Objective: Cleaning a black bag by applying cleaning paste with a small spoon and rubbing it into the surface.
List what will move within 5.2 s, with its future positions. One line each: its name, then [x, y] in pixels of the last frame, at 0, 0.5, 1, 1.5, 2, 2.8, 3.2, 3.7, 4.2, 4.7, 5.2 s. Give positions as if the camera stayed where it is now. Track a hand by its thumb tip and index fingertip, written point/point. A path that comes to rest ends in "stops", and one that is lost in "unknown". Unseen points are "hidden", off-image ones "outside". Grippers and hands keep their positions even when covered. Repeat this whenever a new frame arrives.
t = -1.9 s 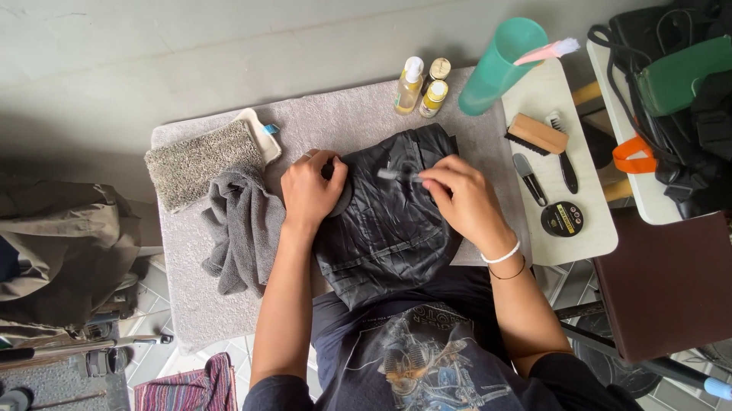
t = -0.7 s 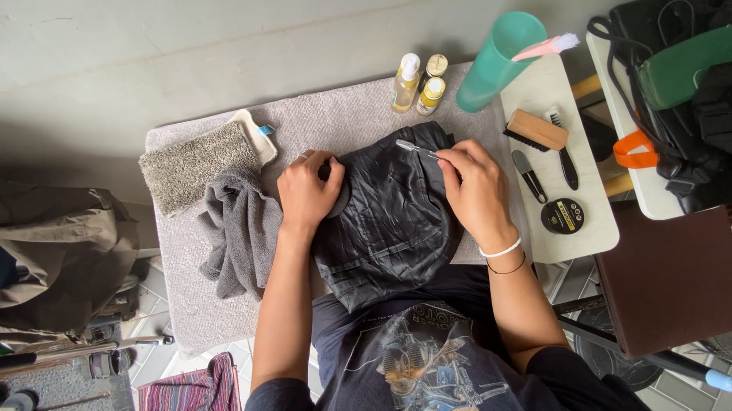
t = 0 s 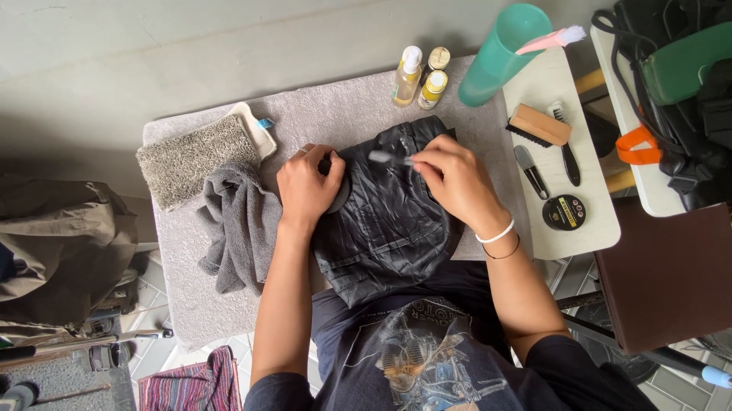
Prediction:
small clear grey toothbrush-like applicator: [397, 160] [389, 149] [381, 153] [374, 159] [380, 172] [407, 163] [424, 154] [422, 166] [421, 136] [404, 147] [407, 148]
right hand: [419, 164]/[411, 164] [407, 159]/[400, 158] [401, 159]/[395, 156] [398, 159]/[390, 157] [404, 166]/[398, 166] [428, 171]/[422, 172] [444, 166]/[440, 171] [447, 161]/[443, 164] [438, 152]/[434, 151] [421, 156]/[418, 155] [430, 151]/[427, 150]

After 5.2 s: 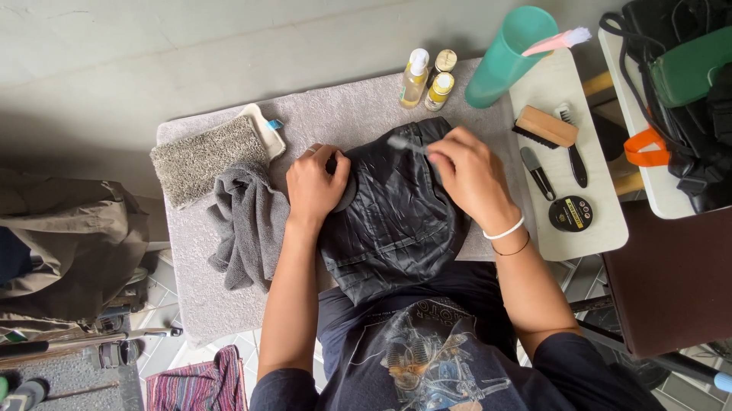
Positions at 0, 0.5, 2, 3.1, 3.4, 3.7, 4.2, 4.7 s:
small clear grey toothbrush-like applicator: [414, 147] [432, 167] [392, 181] [412, 168] [416, 176] [423, 167] [435, 167] [442, 156]
right hand: [437, 150]/[433, 149] [454, 168]/[451, 174] [414, 181]/[409, 182] [433, 176]/[432, 184] [437, 169]/[434, 176] [444, 171]/[440, 178] [457, 161]/[452, 169] [459, 160]/[456, 168]

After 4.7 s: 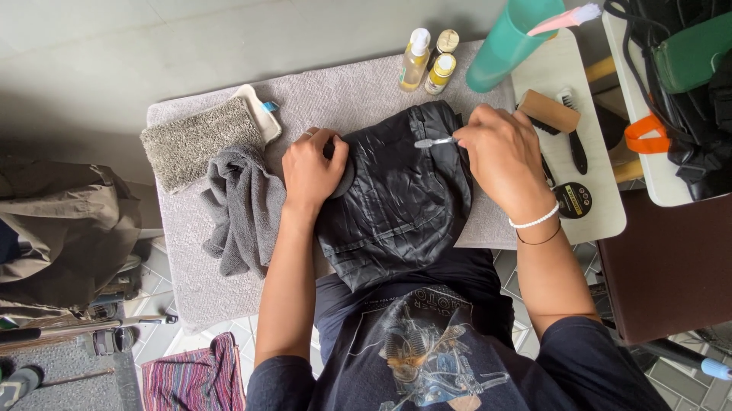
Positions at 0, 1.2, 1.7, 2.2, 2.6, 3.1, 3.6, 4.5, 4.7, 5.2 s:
small clear grey toothbrush-like applicator: [441, 140] [544, 7] [553, 4] [620, 34] [462, 168] [398, 170] [405, 185] [420, 156] [426, 155] [440, 165]
right hand: [460, 145]/[456, 153] outside outside [630, 56]/[629, 46] [488, 176]/[482, 174] [418, 172]/[414, 176] [423, 173]/[422, 178] [442, 156]/[440, 163] [446, 152]/[445, 162] [462, 150]/[469, 168]

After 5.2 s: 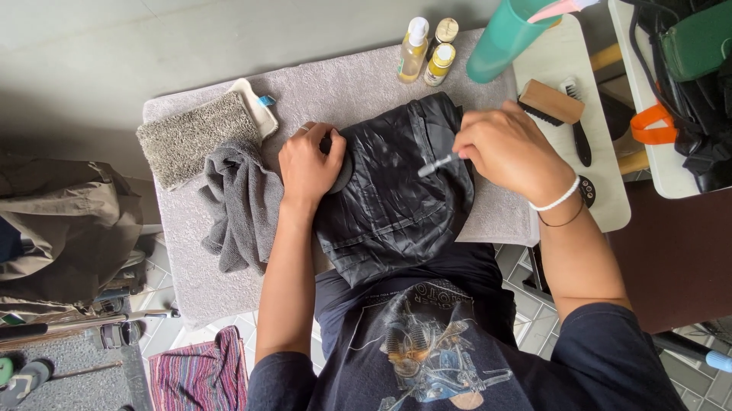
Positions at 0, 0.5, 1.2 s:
small clear grey toothbrush-like applicator: [443, 161] [445, 154] [429, 169]
right hand: [465, 145]/[472, 164] [467, 137]/[473, 155] [450, 150]/[452, 163]

